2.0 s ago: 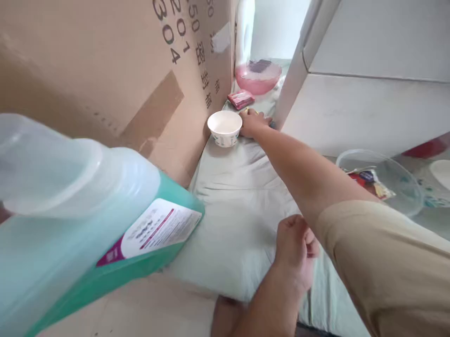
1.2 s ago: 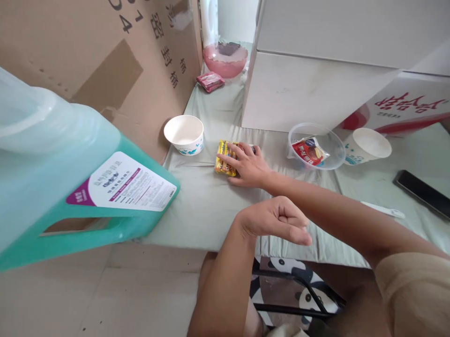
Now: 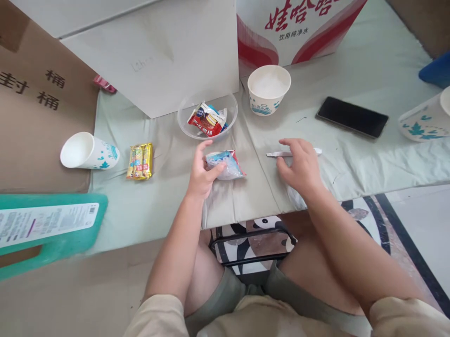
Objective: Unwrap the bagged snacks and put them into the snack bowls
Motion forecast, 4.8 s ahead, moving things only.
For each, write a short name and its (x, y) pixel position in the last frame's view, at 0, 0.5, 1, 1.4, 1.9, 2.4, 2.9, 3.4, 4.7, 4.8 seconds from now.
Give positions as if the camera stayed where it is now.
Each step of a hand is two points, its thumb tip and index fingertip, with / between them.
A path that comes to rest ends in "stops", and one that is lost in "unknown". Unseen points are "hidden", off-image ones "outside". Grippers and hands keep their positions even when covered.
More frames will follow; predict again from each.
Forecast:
red and blue snack packets: (225, 165) (229, 170) (237, 166) (240, 165) (220, 164) (229, 169) (229, 170) (233, 170) (231, 173) (237, 175)
white utility knife: (294, 153) (257, 167) (256, 170) (257, 170) (278, 161) (287, 155) stops
clear plastic wrap: (225, 166) (228, 171) (236, 167) (240, 165) (218, 164) (220, 169) (228, 170) (231, 171) (224, 193) (221, 198)
left hand: (228, 163)/(212, 145) (232, 177)/(218, 147) (239, 172)/(228, 149) (238, 177)/(237, 149) (218, 171)/(212, 151) (206, 174)/(204, 157) (195, 170)/(192, 156) (209, 178)/(212, 175) (215, 179)/(216, 175) (212, 180)/(208, 181)
right hand: (280, 158)/(277, 146) (250, 170)/(248, 168) (249, 171)/(245, 171) (250, 175)/(249, 168) (273, 166)/(272, 161) (242, 176)/(230, 158) (265, 167)/(261, 168) (250, 168)/(247, 171) (240, 184)/(228, 167) (237, 183)/(225, 163)

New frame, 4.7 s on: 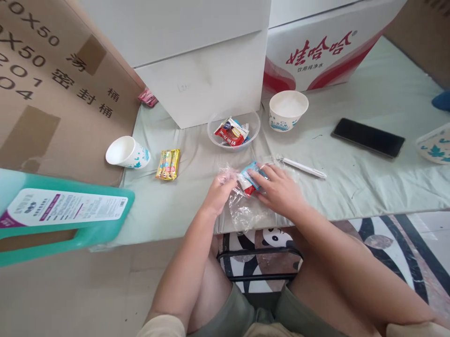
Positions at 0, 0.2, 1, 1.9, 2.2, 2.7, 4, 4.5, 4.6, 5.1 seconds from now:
red and blue snack packets: (250, 179) (256, 181) (243, 106) (244, 110) (246, 118) (241, 115) stops
clear plastic wrap: (244, 197) (244, 199) (235, 182) (237, 188) (235, 189) (230, 187) (231, 177) (235, 177) (233, 178) (234, 186)
left hand: (238, 182)/(238, 179) (237, 182)/(231, 183) (215, 178)/(211, 180) (215, 176)/(211, 179) (214, 176)/(210, 179) (210, 173)/(208, 175) (206, 192)/(196, 175) (205, 179)/(206, 182) (203, 175)/(205, 182) (200, 181)/(197, 181)
right hand: (259, 189)/(248, 173) (256, 188)/(246, 169) (238, 113)/(241, 90) (243, 120)/(243, 97) (243, 123)/(246, 105) (235, 121)/(234, 115) (264, 186)/(267, 186) (271, 168)/(269, 181) (270, 166)/(268, 178) (269, 179)/(271, 167)

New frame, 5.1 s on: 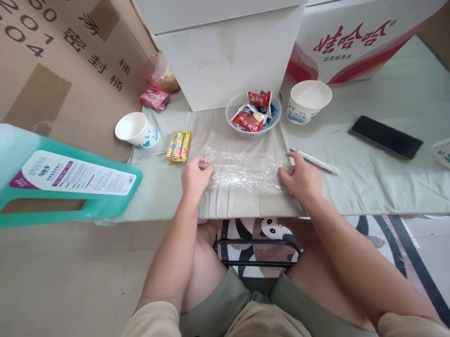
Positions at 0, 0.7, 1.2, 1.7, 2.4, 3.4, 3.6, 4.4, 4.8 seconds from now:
clear plastic wrap: (245, 172) (254, 182) (255, 179) (263, 176) (260, 164) (276, 170) (270, 170) (269, 166) (274, 172)
left hand: (211, 165)/(208, 164) (231, 168)/(234, 153) (218, 152)/(225, 146) (250, 165)/(251, 158) (246, 158)/(244, 151) (251, 159)/(259, 169) (254, 156)/(256, 163) (264, 163)/(256, 161) (258, 159)/(252, 160)
right hand: (281, 168)/(283, 158) (259, 166)/(258, 145) (255, 164)/(258, 166) (272, 151)/(274, 150) (269, 157)/(269, 153) (294, 170)/(290, 176) (304, 163)/(297, 168) (279, 166)/(280, 161) (291, 163)/(286, 160)

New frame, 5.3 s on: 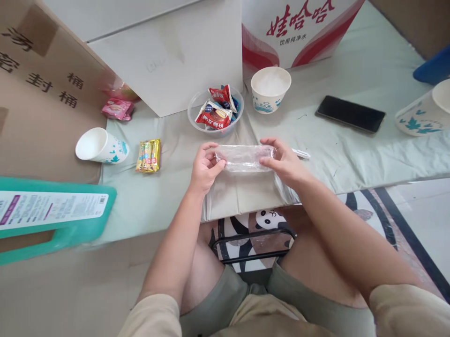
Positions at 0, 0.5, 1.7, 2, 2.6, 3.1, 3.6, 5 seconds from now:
yellow snack bars: (148, 155) (148, 155) hidden hidden (151, 156) (143, 168) (226, 150) (225, 149)
white utility knife: (297, 153) (297, 153) (297, 153) (297, 153) (297, 153) (297, 153) (280, 145) (269, 157)
clear plastic wrap: (244, 158) (248, 156) (276, 84) stops
clear plastic wrap: (148, 155) (148, 155) hidden hidden (150, 157) (143, 168) (225, 151) (226, 149)
left hand: (227, 163)/(219, 147) (249, 163)/(248, 154) (279, 77)/(279, 75) (282, 77)/(282, 76) (156, 166)/(151, 167) (139, 171)/(153, 165) (235, 168)/(227, 154) (241, 166)/(230, 163)
right hand: (257, 161)/(261, 147) (247, 161)/(248, 160) (291, 114)/(289, 115) (293, 110)/(291, 115) (250, 136)/(251, 142) (232, 147)/(233, 151) (276, 146)/(275, 136) (266, 154)/(256, 158)

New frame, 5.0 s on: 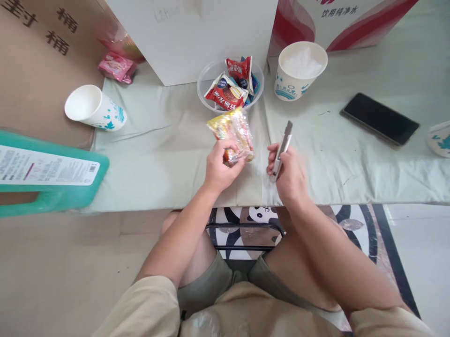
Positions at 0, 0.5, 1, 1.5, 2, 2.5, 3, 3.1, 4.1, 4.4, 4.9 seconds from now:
yellow snack bars: (233, 135) (233, 137) (223, 135) (203, 139) (235, 164) (244, 164) (243, 165) (241, 164) (241, 164) (232, 169) (236, 159)
white utility knife: (282, 152) (259, 149) (241, 155) (269, 144) (291, 141) stops
clear plastic wrap: (233, 135) (234, 137) (223, 135) (203, 139) (235, 163) (241, 161) (238, 158) (238, 155) (220, 165) (212, 181) (225, 175)
left hand: (248, 157)/(236, 151) (240, 151)/(238, 153) (230, 151)/(228, 152) (208, 144)/(200, 135) (223, 166)/(222, 152) (181, 160)/(180, 153) (203, 147)/(205, 150) (193, 139)/(196, 141) (215, 199)/(219, 197) (201, 165)/(195, 164) (197, 165)/(206, 162)
right hand: (278, 149)/(266, 151) (253, 147)/(247, 146) (234, 159)/(237, 173) (266, 154)/(262, 146) (258, 165)/(245, 151) (303, 154)/(292, 151) (281, 142)/(277, 139) (288, 135)/(285, 124) (259, 187)/(257, 181) (233, 183)/(221, 157) (234, 175)/(228, 150)

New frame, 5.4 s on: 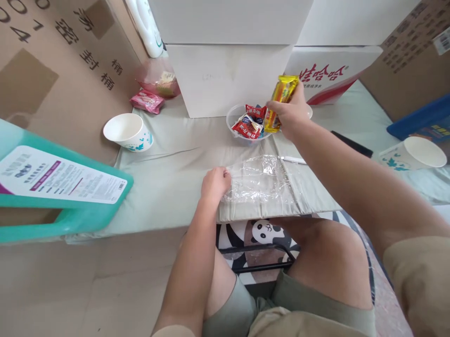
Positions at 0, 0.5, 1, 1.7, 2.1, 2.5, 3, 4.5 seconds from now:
yellow snack bars: (253, 146) (249, 121) (252, 122) (244, 122) (246, 124) (252, 123) stops
clear plastic wrap: (257, 182) (259, 179) (261, 181) (258, 181) (257, 183) (258, 184) (258, 167) (262, 166)
left hand: (226, 175)/(230, 179) (226, 174)/(230, 179) (226, 172)/(230, 177) (231, 172)/(234, 177) (232, 171)/(234, 177) (234, 172)/(238, 172) (225, 158)/(222, 149) (229, 181)/(223, 183)

